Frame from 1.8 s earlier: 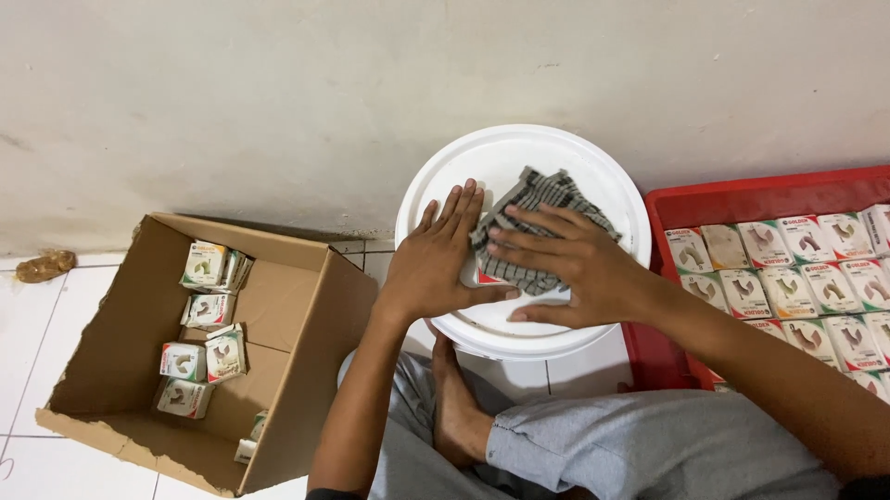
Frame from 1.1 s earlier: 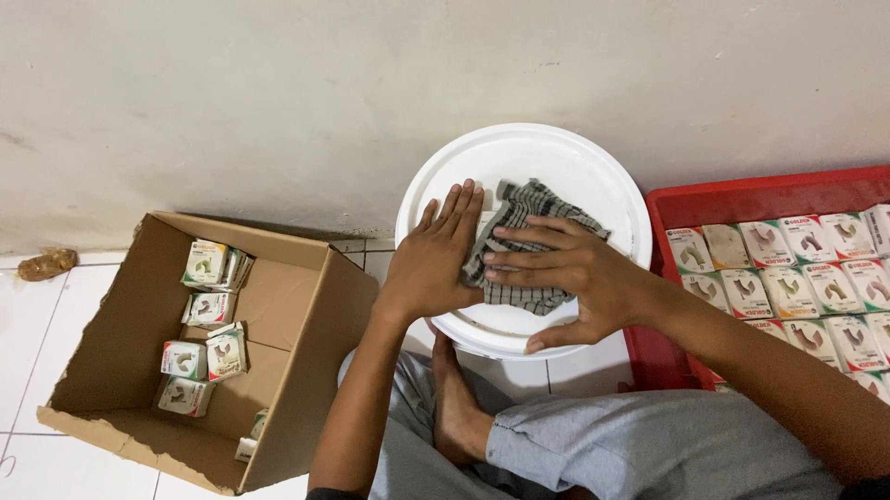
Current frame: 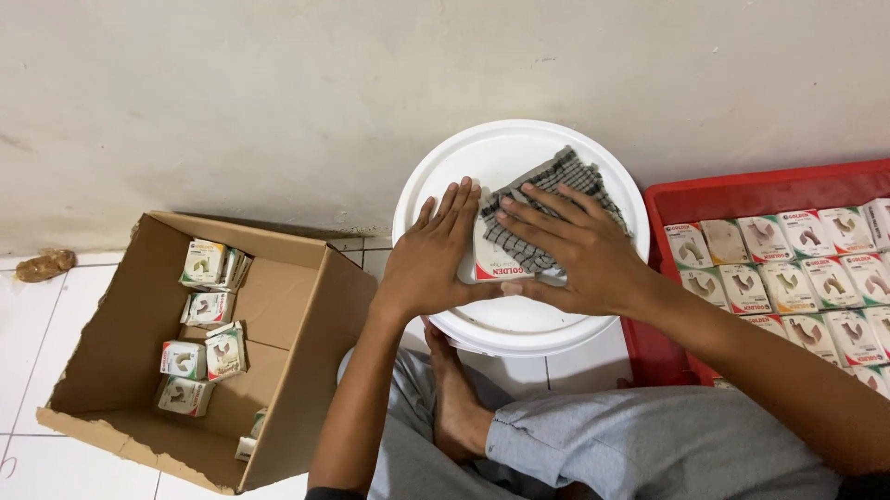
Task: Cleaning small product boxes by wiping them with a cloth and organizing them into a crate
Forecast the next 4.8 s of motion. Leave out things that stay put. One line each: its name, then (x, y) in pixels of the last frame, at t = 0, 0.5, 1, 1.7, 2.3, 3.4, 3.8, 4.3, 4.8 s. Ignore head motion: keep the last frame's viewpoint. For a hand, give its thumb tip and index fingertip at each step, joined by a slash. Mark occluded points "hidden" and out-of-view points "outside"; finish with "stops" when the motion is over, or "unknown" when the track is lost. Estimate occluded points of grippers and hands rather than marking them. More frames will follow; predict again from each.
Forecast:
grey checkered cloth: (551, 210) (551, 211) (540, 230) (553, 216) (543, 224) (532, 222) (530, 223) (545, 204) (545, 202)
right hand: (505, 287)/(498, 219) (507, 286)/(502, 216) (508, 308)/(494, 246) (510, 281)/(501, 219) (509, 305)/(496, 238) (499, 305)/(485, 245) (500, 318)/(483, 254) (499, 284)/(493, 217) (500, 276)/(497, 207)

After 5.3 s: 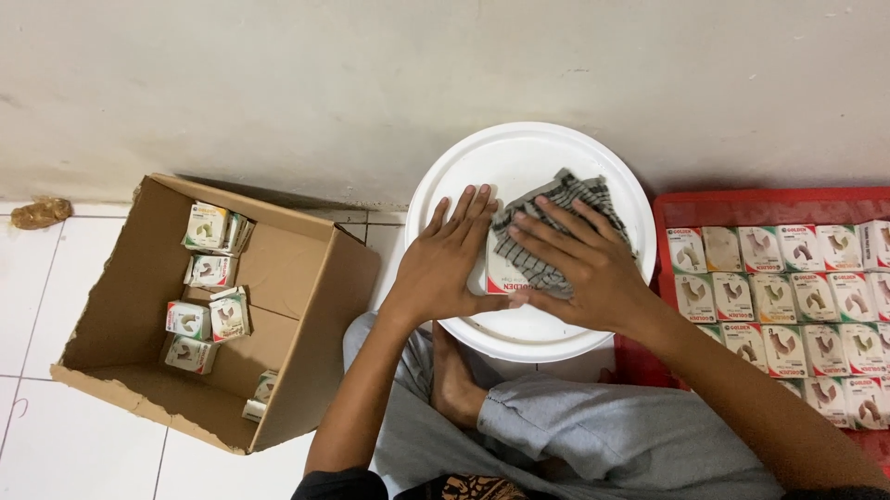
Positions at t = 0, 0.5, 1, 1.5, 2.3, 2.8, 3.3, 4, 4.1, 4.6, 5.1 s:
grey checkered cloth: (559, 229) (551, 242) (540, 254) (545, 244) (543, 249) (545, 252) (552, 235) (542, 245) (557, 228) (543, 247) (541, 247)
left hand: (510, 305)/(494, 203) (509, 306)/(492, 203) (496, 304)/(489, 203) (511, 307)/(489, 204) (506, 306)/(492, 202) (502, 300)/(490, 203) (513, 305)/(492, 202) (502, 302)/(491, 202) (509, 302)/(493, 200) (496, 300)/(492, 202) (492, 299)/(492, 200)
right hand: (514, 294)/(514, 237) (512, 318)/(500, 259) (509, 338)/(491, 281) (511, 342)/(493, 267) (512, 330)/(497, 275) (516, 328)/(498, 283) (522, 290)/(501, 268) (522, 297)/(499, 278) (526, 272)/(505, 247) (520, 302)/(498, 280) (517, 313)/(496, 284)

